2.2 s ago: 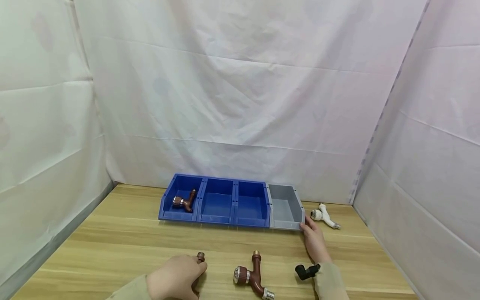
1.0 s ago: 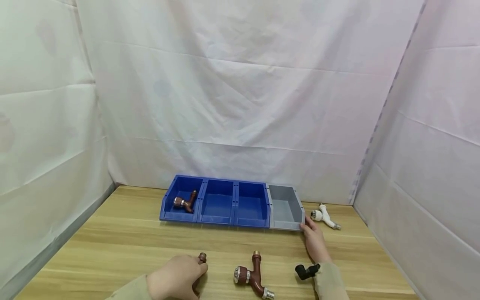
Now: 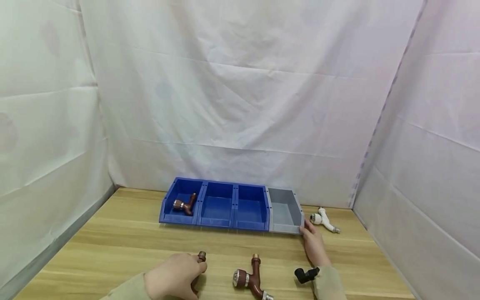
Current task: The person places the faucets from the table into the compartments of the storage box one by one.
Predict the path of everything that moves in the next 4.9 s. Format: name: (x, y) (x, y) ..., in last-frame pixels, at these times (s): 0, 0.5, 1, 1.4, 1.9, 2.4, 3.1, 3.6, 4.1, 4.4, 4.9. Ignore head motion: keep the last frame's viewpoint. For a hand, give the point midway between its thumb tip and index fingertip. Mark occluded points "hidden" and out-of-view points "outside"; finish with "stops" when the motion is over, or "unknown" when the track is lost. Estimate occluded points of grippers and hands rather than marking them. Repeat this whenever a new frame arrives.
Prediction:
brown faucet with silver-trimmed knob: (194, 276) (195, 276) (195, 276) (195, 275) (196, 275) (197, 275) (198, 275) (199, 272) (200, 271) (200, 270) (202, 268)
left hand: (195, 293) (196, 293) (195, 295) (198, 296) (195, 294) (196, 294) (200, 294) (202, 293) (201, 292) (201, 292) (204, 290)

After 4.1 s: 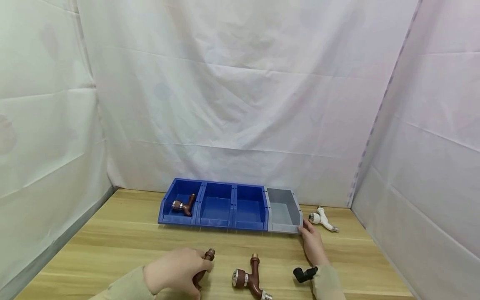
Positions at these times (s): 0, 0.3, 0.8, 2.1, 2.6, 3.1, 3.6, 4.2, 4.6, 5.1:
brown faucet with silver-trimmed knob: (199, 272) (199, 270) (201, 269) (207, 264) stops
left hand: (200, 292) (200, 292) (203, 290) (211, 284) (208, 284) stops

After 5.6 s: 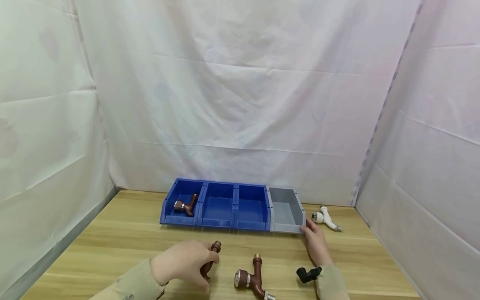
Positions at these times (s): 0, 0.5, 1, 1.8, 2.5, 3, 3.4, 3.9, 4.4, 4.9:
brown faucet with silver-trimmed knob: (206, 263) (207, 261) (210, 257) (215, 251) (215, 248) (215, 246) (215, 245) (215, 243) (215, 239) (216, 237)
left hand: (209, 284) (210, 281) (211, 278) (216, 271) (216, 268) (217, 265) (217, 264) (216, 262) (217, 256) (218, 255)

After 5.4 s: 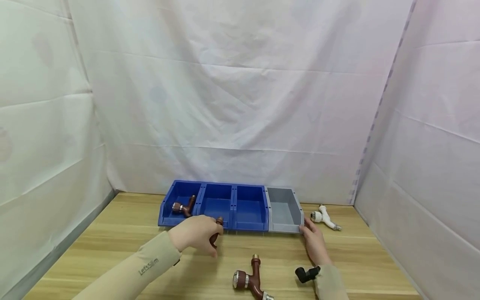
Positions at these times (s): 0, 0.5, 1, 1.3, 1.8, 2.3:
brown faucet with silver-trimmed knob: (213, 235) (215, 232) (216, 228) (217, 226) (216, 227) (216, 222)
left hand: (216, 252) (218, 249) (220, 245) (220, 243) (219, 244) (220, 239)

